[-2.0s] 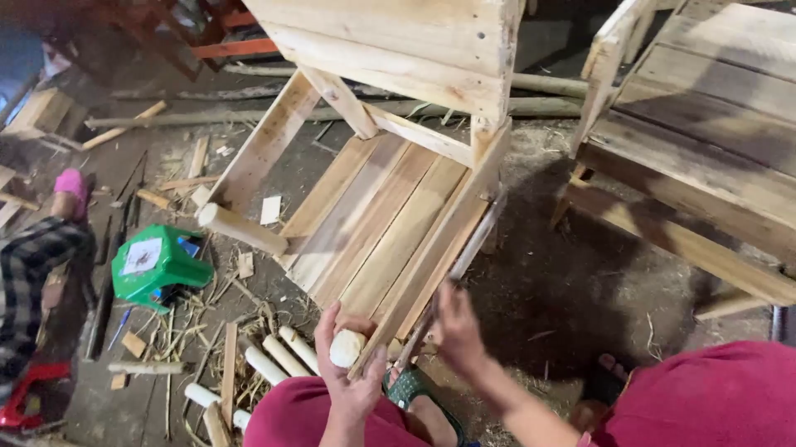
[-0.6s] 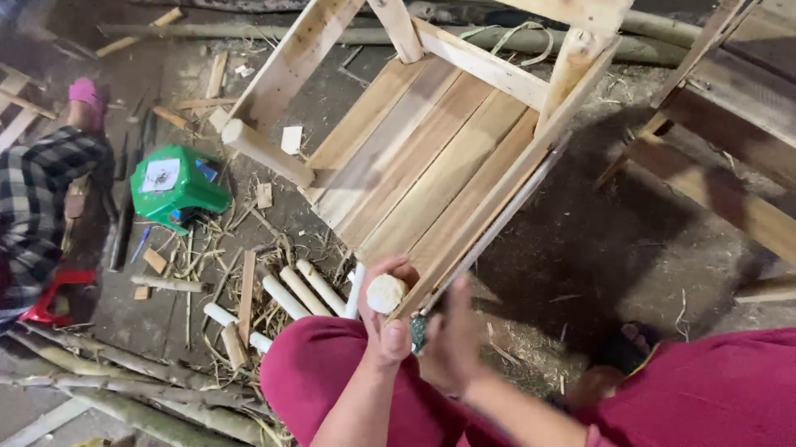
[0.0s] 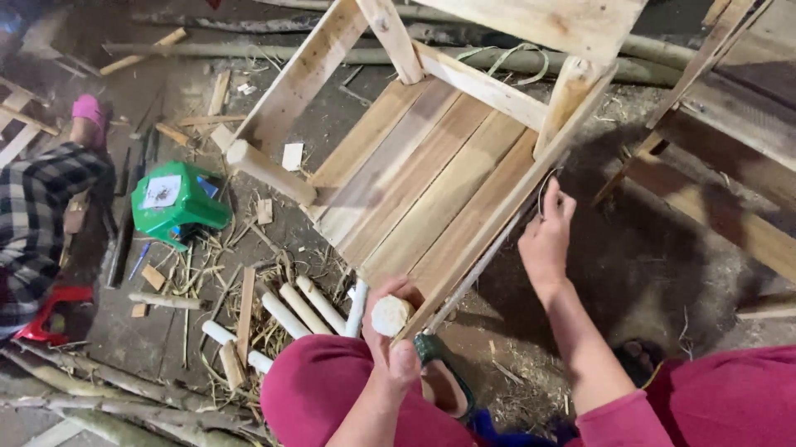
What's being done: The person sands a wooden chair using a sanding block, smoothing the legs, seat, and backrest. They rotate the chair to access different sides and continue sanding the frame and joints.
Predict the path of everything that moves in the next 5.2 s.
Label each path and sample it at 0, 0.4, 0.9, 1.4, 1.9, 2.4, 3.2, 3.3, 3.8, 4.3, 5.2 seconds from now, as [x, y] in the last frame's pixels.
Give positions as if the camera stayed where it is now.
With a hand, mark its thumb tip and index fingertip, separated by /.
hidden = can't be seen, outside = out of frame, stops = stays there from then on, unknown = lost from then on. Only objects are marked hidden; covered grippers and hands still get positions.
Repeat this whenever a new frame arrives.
small pale wooden armchair: [433, 168] [439, 166] [434, 165] [425, 168] [416, 166] [423, 172] [433, 170] [433, 172] [436, 171] [434, 176] [430, 163]
piece of brown sandpaper: [546, 195] [553, 211] [562, 191] [531, 233] [486, 308] [450, 309] [446, 320] [463, 308] [427, 349] [480, 271] [608, 82]
left hand: [406, 345]/[407, 285] [407, 352]/[404, 289] [407, 348]/[405, 286] [407, 347]/[405, 286] [409, 344]/[408, 283] [400, 342]/[396, 284] [394, 343]/[384, 284] [394, 339]/[382, 281] [398, 342]/[391, 286] [423, 329]/[402, 275] [429, 316]/[412, 283]
right hand: [540, 217]/[553, 179] [548, 202]/[556, 199] [588, 217]/[544, 188] [559, 243]/[516, 228] [486, 312]/[482, 323] [442, 337]/[431, 309] [442, 343]/[421, 323] [466, 309]/[456, 304] [420, 373]/[429, 330] [428, 335]/[425, 338] [620, 62]/[585, 86]

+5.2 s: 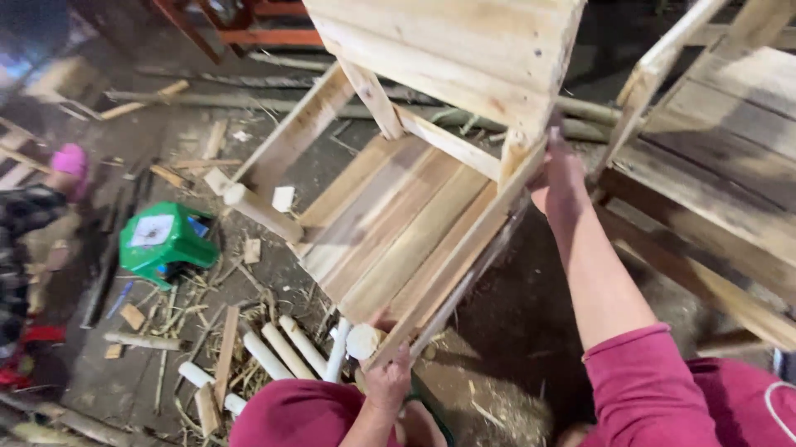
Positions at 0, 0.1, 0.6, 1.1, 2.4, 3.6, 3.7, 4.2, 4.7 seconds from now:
small pale wooden armchair: [404, 205] [407, 200] [402, 185] [403, 200] [401, 173] [410, 183] [413, 185] [441, 188] [441, 188]
piece of brown sandpaper: [550, 143] [538, 142] [502, 200] [471, 259] [478, 213] [474, 257] [485, 271] [654, 303] [750, 331]
left hand: [402, 341]/[387, 311] [398, 337]/[385, 311] [298, 245]/[287, 238] [380, 255]/[354, 214] [437, 284]/[440, 244] [420, 277]/[415, 267] [432, 274]/[422, 264] outside [660, 426]/[651, 410]
right hand: [556, 128]/[532, 145] [534, 115]/[524, 130] [526, 218]/[519, 207] [469, 277]/[464, 235] [446, 227]/[483, 157] [440, 285]/[483, 185] [456, 280]/[483, 200] [628, 306]/[641, 261] [757, 341]/[771, 309]

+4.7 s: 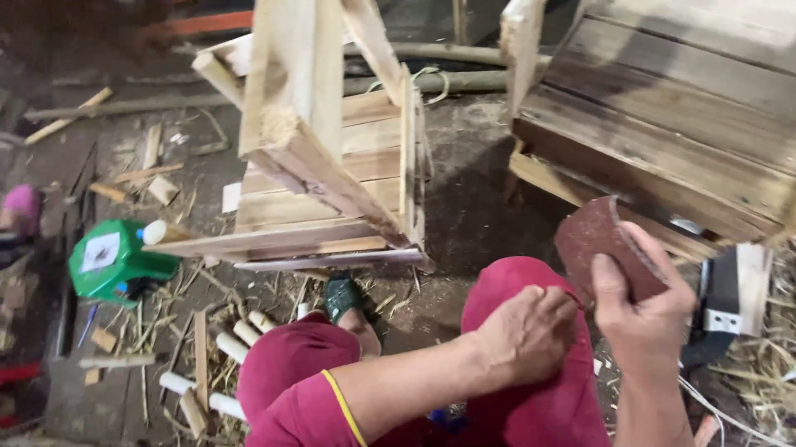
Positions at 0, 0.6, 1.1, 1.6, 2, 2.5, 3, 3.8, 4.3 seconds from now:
small pale wooden armchair: [323, 168] [323, 168] [327, 149] [328, 151] [330, 150] [331, 146] [328, 146] [334, 149] [336, 162]
piece of brown sandpaper: [603, 248] [410, 230] [419, 104] [424, 183] [456, 203] [427, 224] [441, 213] [433, 195] [479, 215]
left hand: [561, 344]/[558, 331] [297, 238]/[290, 203] [359, 235]/[331, 252] [359, 239]/[326, 262] [357, 240]/[329, 246] [359, 233]/[330, 240] [356, 234]/[329, 241] [359, 237]/[324, 251] [363, 236]/[340, 241]
right hand: [607, 257]/[619, 227] [415, 263]/[406, 210] [418, 114]/[411, 75] [438, 207]/[421, 157] [463, 228]/[460, 202] [427, 245]/[428, 198] [438, 228]/[440, 195] [439, 210]/[428, 176] [471, 219]/[480, 210]

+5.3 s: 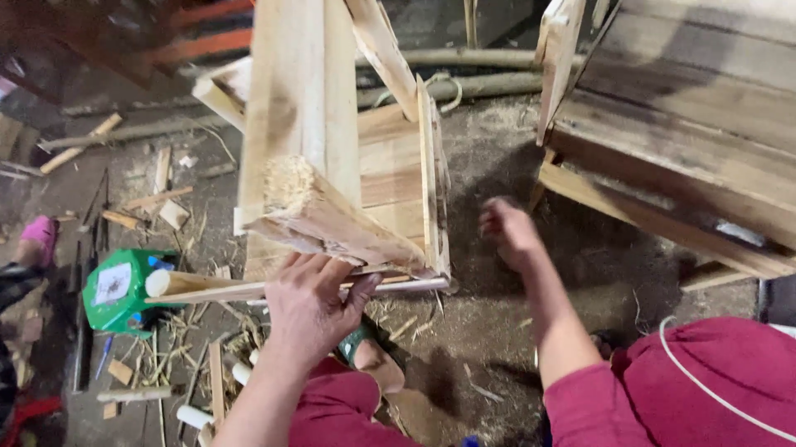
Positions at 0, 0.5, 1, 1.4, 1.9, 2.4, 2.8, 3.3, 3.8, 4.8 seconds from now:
small pale wooden armchair: [336, 186] [330, 191] [335, 186] [334, 186] [333, 188] [334, 191] [333, 190] [327, 191] [341, 190] [331, 157]
piece of brown sandpaper: [509, 241] [511, 245] [466, 212] [426, 237] [403, 228] [426, 267] [405, 296] [390, 356] [382, 276] hidden
left hand: [374, 282]/[349, 283] [368, 291]/[355, 267] [365, 295]/[344, 299] [373, 289]/[349, 283] [384, 278]/[357, 275] [378, 278]/[354, 282] [384, 268]/[353, 271] [382, 367]/[395, 353] [409, 269]/[361, 254] [510, 247]/[521, 255]
right hand: [488, 202]/[481, 207] [495, 256]/[516, 234] [479, 238]/[470, 221] [412, 279]/[409, 252] [397, 250]/[379, 226] [427, 287]/[417, 263] [410, 311]/[399, 304] [424, 405]/[385, 381] [415, 226]/[377, 178] [397, 204]/[346, 188]

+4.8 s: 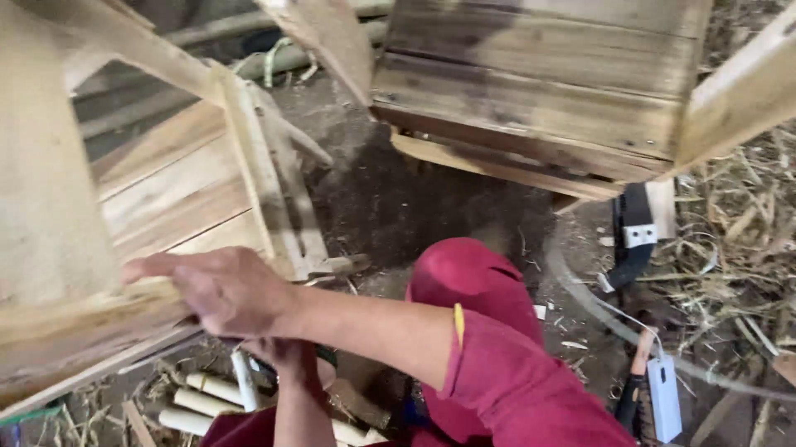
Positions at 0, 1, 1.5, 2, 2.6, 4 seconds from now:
small pale wooden armchair: [137, 211] [161, 244] [159, 248] [141, 257] [150, 251] [154, 257]
piece of brown sandpaper: hidden [288, 357] [328, 311] [137, 407] [196, 372] [204, 309]
left hand: [364, 262]/[378, 266] [301, 348]/[271, 340] [354, 300]/[338, 291] [167, 394]/[121, 393] [190, 369]/[177, 350] [254, 316]/[241, 297]
right hand: [178, 291]/[129, 272] [191, 292]/[182, 283] [200, 282]/[175, 294] [167, 339]/[136, 317] [170, 350]/[154, 292] [190, 324]/[148, 272]

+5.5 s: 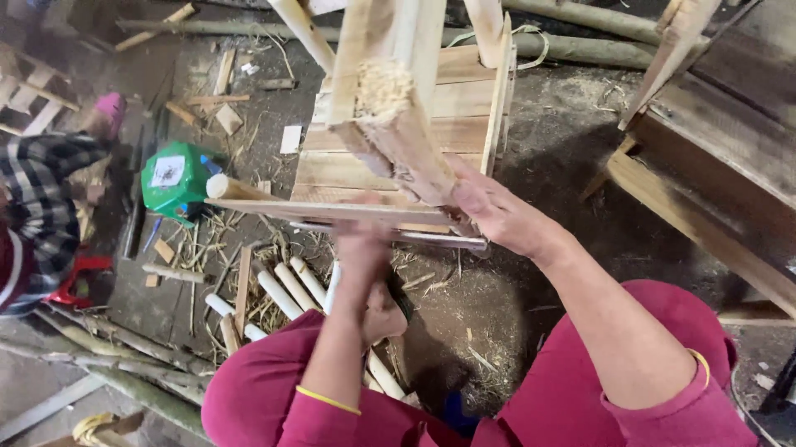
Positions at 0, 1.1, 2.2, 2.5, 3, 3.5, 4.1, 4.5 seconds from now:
small pale wooden armchair: [392, 137] [400, 135] [402, 135] [407, 128] stops
piece of brown sandpaper: [364, 211] [520, 279] [352, 233] [345, 240] [352, 249] [366, 240] [369, 241] [384, 249]
left hand: [390, 228]/[381, 210] [510, 304]/[517, 281] [364, 246]/[380, 236] [360, 262]/[376, 247] [372, 261]/[388, 245] [377, 247]/[394, 239] [384, 254]/[374, 235] [367, 262]/[385, 239]
right hand: [456, 182]/[421, 149] [427, 212]/[412, 166] [434, 212]/[419, 166] stops

